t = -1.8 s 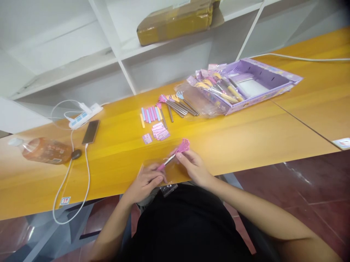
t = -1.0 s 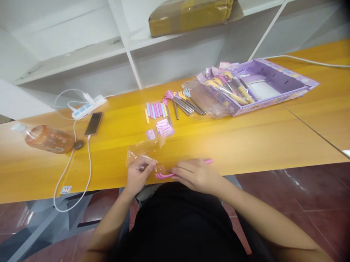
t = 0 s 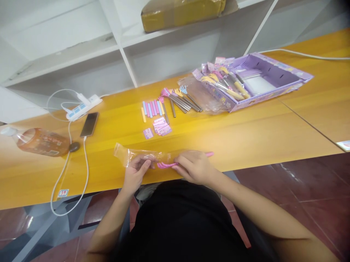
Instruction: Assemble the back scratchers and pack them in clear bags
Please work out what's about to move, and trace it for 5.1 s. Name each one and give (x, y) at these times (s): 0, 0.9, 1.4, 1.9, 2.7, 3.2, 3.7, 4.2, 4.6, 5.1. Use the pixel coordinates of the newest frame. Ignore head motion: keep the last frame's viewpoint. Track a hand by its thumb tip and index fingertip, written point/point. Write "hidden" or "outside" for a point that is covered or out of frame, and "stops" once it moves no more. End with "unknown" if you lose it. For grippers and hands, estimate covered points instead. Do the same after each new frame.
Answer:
pink back scratcher: (184, 161) (184, 160) (169, 157) (150, 158) (139, 158) (141, 158) (142, 154) (144, 149) (136, 151) (140, 151)
clear plastic bag: (143, 156) (146, 161) (140, 154) (123, 156) (113, 150) (118, 145) (130, 146) (138, 141) (132, 146) (135, 145)
left hand: (151, 160)/(152, 161) (159, 167)/(160, 165) (147, 159)/(147, 161) (131, 157)/(134, 159) (134, 153)/(138, 156) (141, 156)/(146, 158) (160, 166)/(164, 169) (166, 173)/(165, 177) (162, 168)/(163, 173) (164, 170)/(165, 174)
right hand: (172, 165)/(176, 166) (171, 164)/(172, 159) (171, 158)/(177, 160) (170, 163)/(175, 163) (171, 168)/(168, 167) (170, 174)/(170, 172) (170, 176)/(168, 170) (166, 175)/(171, 169) (173, 167)/(169, 165) (173, 172)/(170, 173)

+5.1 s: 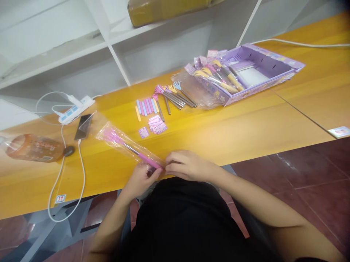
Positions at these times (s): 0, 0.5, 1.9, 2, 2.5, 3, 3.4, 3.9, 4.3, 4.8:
pink back scratcher: (135, 151) (137, 152) (146, 154) (151, 162) (148, 183) (147, 187) stops
clear plastic bag: (129, 146) (131, 147) (140, 147) (146, 155) (149, 182) stops
pink and purple label card: hidden hidden hidden hidden hidden (160, 130) (160, 130) (150, 142) (162, 123) (147, 150)
left hand: (161, 169)/(162, 172) (163, 174)/(166, 171) (162, 174)/(169, 178) (157, 174)/(162, 172) (143, 158)/(130, 151) (146, 161)/(137, 153) (147, 161)/(141, 155) (147, 161)/(142, 148) stops
right hand: (169, 170)/(167, 172) (165, 172)/(167, 172) (168, 172)/(166, 175) (168, 179)/(168, 182) (170, 194)/(168, 192) (164, 132)/(160, 123) (163, 133)/(164, 127) (156, 142)/(156, 143) (161, 124)/(160, 119) (153, 151)/(154, 151)

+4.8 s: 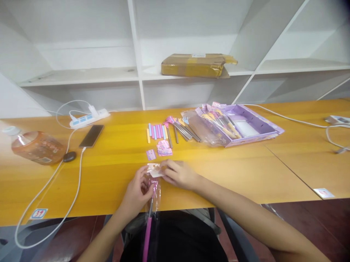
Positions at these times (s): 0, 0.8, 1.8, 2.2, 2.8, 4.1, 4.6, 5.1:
pink back scratcher: (150, 215) (160, 201) (166, 196) (167, 196) (167, 196) (167, 193) (168, 197) (168, 207)
clear plastic bag: (151, 211) (162, 198) (166, 188) (167, 189) (169, 191) (168, 188) (168, 191) (170, 202)
pink and purple label card: (156, 172) (168, 148) (169, 146) (170, 150) (169, 151) (169, 151) (169, 151) (168, 154)
left hand: (154, 184)/(149, 167) (163, 175)/(164, 163) (167, 178)/(163, 154) unknown
right hand: (162, 175)/(162, 175) (168, 150)/(169, 151) (170, 146)/(171, 148) (171, 150)/(170, 150) (175, 149)/(171, 153) (175, 153)/(167, 141) (174, 153)/(172, 148) (175, 156)/(170, 151)

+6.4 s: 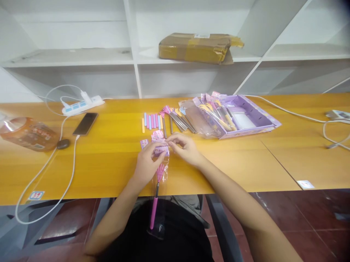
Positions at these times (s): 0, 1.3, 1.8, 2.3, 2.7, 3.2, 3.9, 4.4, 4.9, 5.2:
pink back scratcher: (156, 196) (160, 197) (160, 196) (160, 196) (161, 197) (164, 193) (162, 168) (186, 117) (212, 116) (223, 115)
clear plastic bag: (159, 194) (162, 195) (162, 194) (162, 195) (162, 196) (165, 191) (161, 167) (187, 114) (211, 114) (222, 114)
pink and purple label card: (161, 149) (165, 155) (164, 153) (166, 155) (166, 155) (167, 151) (146, 140) (187, 75) (207, 90) (214, 96)
left hand: (165, 152)/(166, 148) (162, 157)/(165, 155) (161, 156)/(163, 149) (160, 157)/(164, 150) (160, 158)/(164, 149) (168, 175)/(172, 154) (150, 145)/(149, 145) (146, 144)/(145, 133) (149, 150)/(150, 140) (153, 151)/(156, 145)
right hand: (168, 142)/(165, 143) (168, 149)/(164, 144) (164, 154)/(160, 147) (165, 159)/(158, 150) (170, 161)/(159, 152) (166, 152)/(159, 146) (163, 172)/(161, 164) (186, 124)/(187, 125) unknown

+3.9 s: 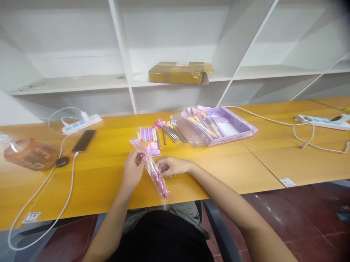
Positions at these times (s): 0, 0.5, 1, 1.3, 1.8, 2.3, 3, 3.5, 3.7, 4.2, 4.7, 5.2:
pink back scratcher: (157, 177) (176, 130) (199, 127) (209, 125) hidden hidden hidden hidden hidden hidden hidden hidden
clear plastic bag: (156, 176) (176, 127) (198, 125) (208, 125) hidden hidden hidden hidden hidden hidden hidden hidden
pink and purple label card: (142, 151) (172, 97) (192, 106) (200, 110) hidden hidden hidden hidden hidden hidden hidden hidden
yellow handle grip: (138, 136) (138, 136) (138, 136) (138, 136) (138, 136) (139, 139) (135, 140) (134, 138) (136, 140) (147, 147) stops
metal rod with yellow claw: hidden hidden hidden hidden hidden hidden hidden (176, 134) (176, 135) (179, 125) (176, 141) (176, 140)
left hand: (146, 156)/(145, 156) (143, 155)/(141, 145) (145, 161)/(146, 152) (149, 161)/(151, 156) (130, 140)/(133, 138) (135, 142)/(138, 140) (134, 146)/(136, 142) (133, 142)/(134, 145) (136, 143)/(136, 146) (146, 150)/(148, 149) (148, 151)/(150, 151) (144, 151)/(148, 153)
right hand: (159, 180)/(157, 173) (176, 135)/(177, 136) unknown

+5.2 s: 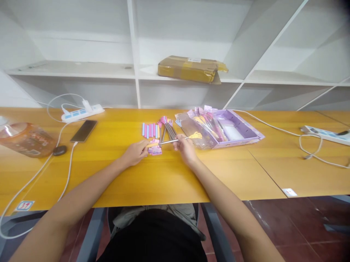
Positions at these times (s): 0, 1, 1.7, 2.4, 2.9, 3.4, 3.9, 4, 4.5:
yellow handle grip: (151, 145) (149, 147) (150, 148) (151, 148) (151, 151) (152, 153) stops
metal rod with yellow claw: (181, 139) (178, 141) (177, 142) (179, 143) (177, 145) (175, 148) (174, 150) stops
left hand: (146, 147)/(150, 149) (144, 150)/(149, 150) (145, 151)/(152, 148) (147, 152)/(153, 149) (146, 153)/(154, 150) (148, 155)/(157, 152) stops
right hand: (177, 135)/(176, 140) (174, 138)/(170, 142) (172, 140)/(166, 144) (190, 130)/(175, 137) (185, 133)/(172, 140) (178, 136)/(166, 143) (174, 139)/(162, 148) stops

